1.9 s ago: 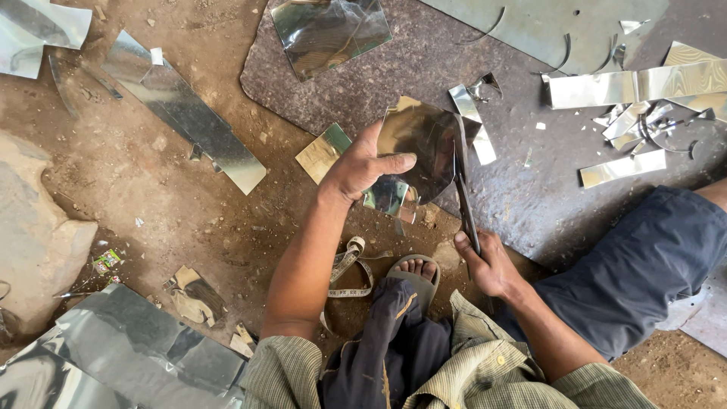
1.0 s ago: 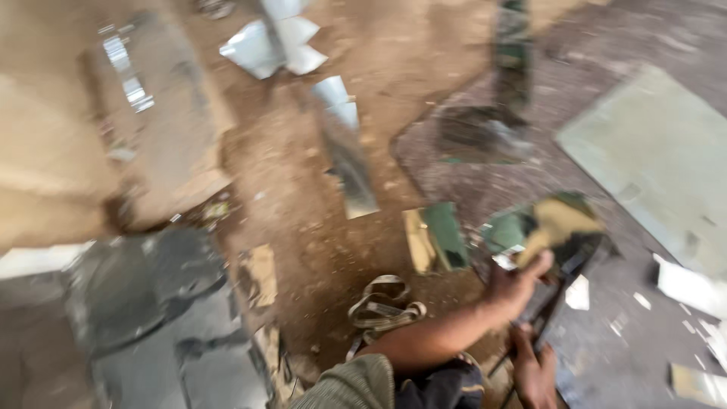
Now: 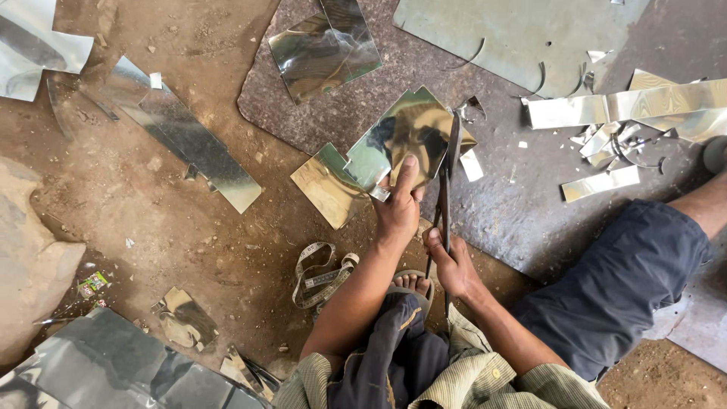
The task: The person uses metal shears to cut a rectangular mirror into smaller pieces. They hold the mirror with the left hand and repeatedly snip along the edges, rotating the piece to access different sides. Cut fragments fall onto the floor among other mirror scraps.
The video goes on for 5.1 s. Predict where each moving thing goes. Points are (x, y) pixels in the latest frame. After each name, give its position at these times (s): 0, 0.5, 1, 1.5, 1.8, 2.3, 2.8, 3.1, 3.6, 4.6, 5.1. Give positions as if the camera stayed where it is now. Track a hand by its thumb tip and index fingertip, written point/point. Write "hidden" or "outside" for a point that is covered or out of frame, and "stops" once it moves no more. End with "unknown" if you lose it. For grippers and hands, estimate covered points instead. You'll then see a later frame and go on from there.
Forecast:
long dark metal shears: (445, 195) (441, 200) (442, 207) (440, 211) (439, 209) (439, 216) (434, 214) (434, 216) (441, 215) (475, 233) (463, 237)
small shaped mirror-metal piece: (403, 142) (390, 139) (394, 145) (398, 140) (399, 137) (400, 142) (403, 153) (402, 154) (406, 164) (446, 181) (449, 182)
left hand: (410, 161)/(407, 155) (397, 155)/(391, 161) (398, 163)/(395, 143) (392, 163)/(391, 143) (391, 159)/(392, 131) (384, 169)/(396, 121) (387, 177)/(398, 137) (388, 181)/(402, 141) (374, 197)/(387, 142) (436, 188)/(439, 146) (452, 169)/(453, 141)
right hand: (433, 230)/(432, 250) (434, 238)/(445, 265) (439, 244)/(430, 254) (443, 256)/(461, 284) (445, 257)/(459, 278) (447, 262)/(466, 284) (447, 262)/(457, 277) (450, 266)/(464, 283) (461, 267)/(455, 251) (483, 269)/(467, 283) (446, 257)/(441, 267)

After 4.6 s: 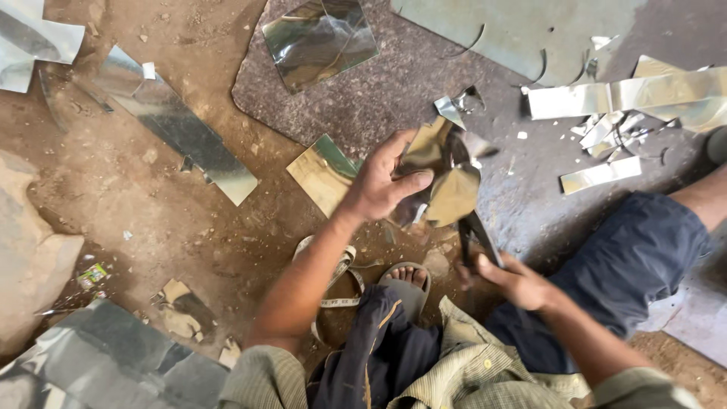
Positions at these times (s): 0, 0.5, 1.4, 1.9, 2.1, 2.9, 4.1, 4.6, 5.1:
long dark metal shears: (471, 225) (452, 230) (451, 234) (453, 230) (450, 230) (448, 213) (447, 191) (458, 184) (448, 193)
small shaped mirror-metal piece: (441, 173) (444, 174) (445, 178) (438, 186) (439, 186) (416, 180) (417, 176) (386, 133) (395, 148)
left hand: (430, 180)/(434, 137) (447, 160)/(448, 132) (443, 156)/(445, 134) (435, 164)/(435, 145) (436, 164)/(433, 144) (403, 162)/(403, 139) (408, 156)/(413, 141) (383, 118)/(382, 94) (403, 133)/(411, 112)
right hand: (478, 262)/(463, 275) (442, 249)/(437, 259) (436, 246)/(437, 261) (446, 244)/(437, 251) (441, 245)/(431, 246) (443, 239)/(430, 235) (434, 220)/(443, 247) (464, 236)/(461, 236) (457, 233)/(451, 233)

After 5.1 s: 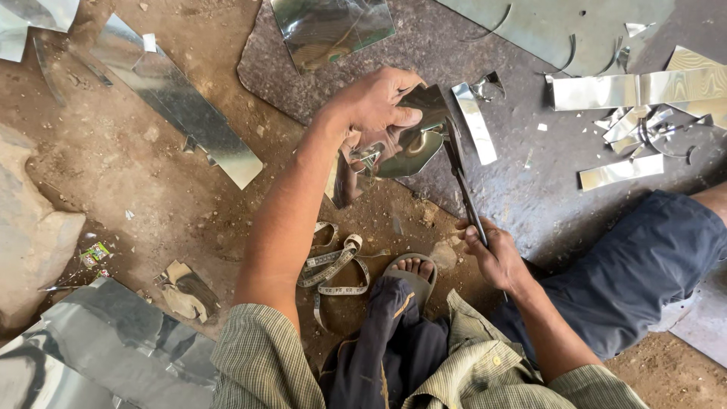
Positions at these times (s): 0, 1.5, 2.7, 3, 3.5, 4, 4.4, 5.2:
small shaped mirror-metal piece: (409, 136) (419, 152) (447, 155) (459, 169) (457, 182) (447, 183) (460, 195) (162, 298)
left hand: (418, 121)/(428, 98) (434, 134)/(445, 96) (416, 165)/(420, 172) (426, 185)/(425, 191) (428, 168)/(429, 167) (419, 158)/(416, 183) (422, 169)/(427, 189) (154, 316)/(160, 310)
right hand: (468, 228)/(461, 227) (465, 223)/(470, 235) (506, 153)/(485, 179) (516, 151)/(500, 168) (492, 175)/(485, 188) (480, 171)/(475, 201) (494, 187)/(493, 199) (483, 214)/(473, 220)

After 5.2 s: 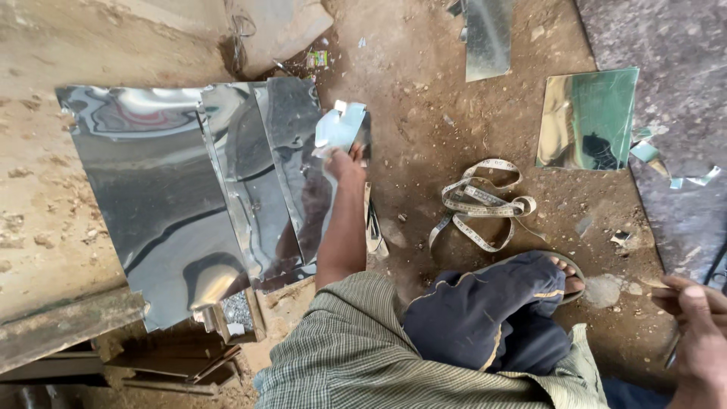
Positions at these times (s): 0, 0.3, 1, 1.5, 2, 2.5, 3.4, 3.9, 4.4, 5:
long dark metal shears: (713, 270) (713, 270) (713, 270) outside (716, 267) outside (694, 259) (695, 259) (692, 256) (700, 257)
small shaped mirror-metal piece: (340, 128) (354, 132) stops
rectangular mirror-metal sheet: (587, 119) (587, 119) (596, 117) (661, 120) (723, 140) (692, 108) outside outside outside outside
left hand: (329, 138)/(333, 136) (351, 148)/(355, 156) (572, 131)/(617, 42) (601, 140)/(605, 130) (660, 150)/(660, 140) (640, 94)/(637, 95) outside outside outside outside
right hand: (691, 290)/(668, 285) (703, 307)/(686, 299) (680, 302)/(707, 304) (651, 297)/(676, 314) (650, 287)/(664, 289) (661, 310)/(652, 317) (623, 301)/(618, 290) (618, 304)/(615, 291) (618, 303)/(615, 292) (622, 306)/(615, 285)

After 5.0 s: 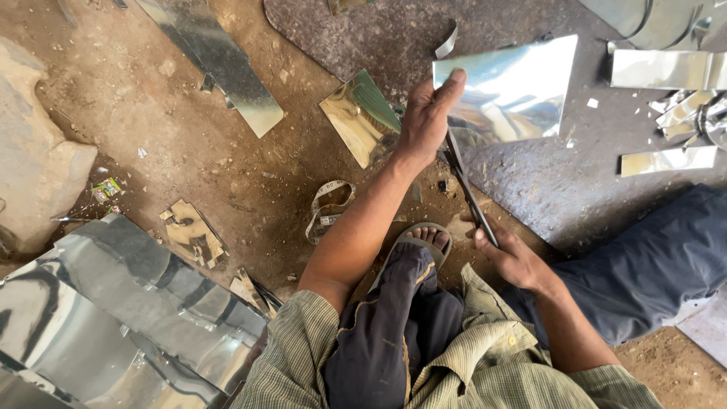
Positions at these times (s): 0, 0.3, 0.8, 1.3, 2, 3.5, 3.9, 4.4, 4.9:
long dark metal shears: (465, 185) (461, 186) (467, 178) (487, 157) (490, 157) (497, 167) (500, 163) stops
rectangular mirror-metal sheet: (505, 92) (502, 90) (462, 46) (455, 20) (460, 24) (442, 60) (441, 62) (449, 76) (452, 74)
left hand: (451, 78)/(464, 90) (452, 76)/(468, 83) (406, 56)/(417, 52) (446, 89)/(454, 91) (454, 96)/(450, 74) (390, 86)/(403, 79) (423, 93)/(411, 69) (428, 103)/(421, 84) (433, 102)/(427, 75)
right hand: (476, 234)/(465, 222) (468, 231)/(472, 234) (477, 238)/(462, 233) (471, 203)/(461, 197) (475, 203)/(468, 202) (497, 220)/(483, 208) (492, 215)/(481, 200) (493, 207)/(480, 198) (487, 209)/(485, 217)

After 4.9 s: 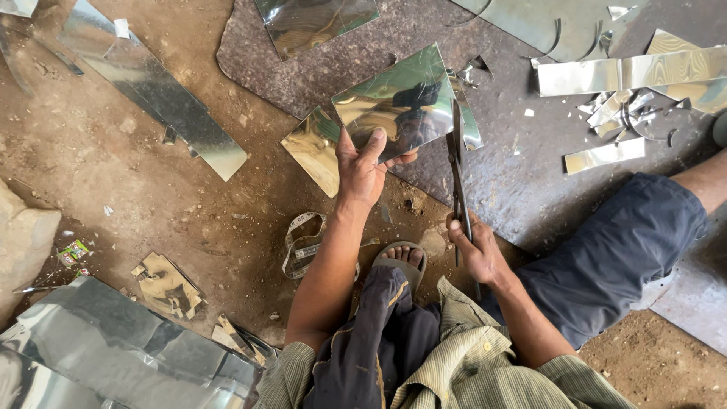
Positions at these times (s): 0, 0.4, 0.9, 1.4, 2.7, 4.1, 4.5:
long dark metal shears: (458, 176) (459, 171) (449, 177) (433, 191) (430, 194) (456, 180) (455, 178)
rectangular mirror-metal sheet: (395, 103) (401, 106) (390, 103) (393, 73) (427, 85) (409, 81) (410, 82)
left hand: (382, 130)/(373, 107) (384, 131)/(375, 108) (389, 141)/(397, 140) (351, 69)/(362, 91) (388, 91)/(401, 95) (411, 120)/(398, 89) (409, 121)/(385, 75)
right hand: (452, 221)/(453, 229) (456, 223)/(445, 218) (444, 224)/(441, 217) (443, 242)/(432, 227) (438, 239)/(451, 257) (455, 225)/(446, 215) (453, 226)/(447, 214)

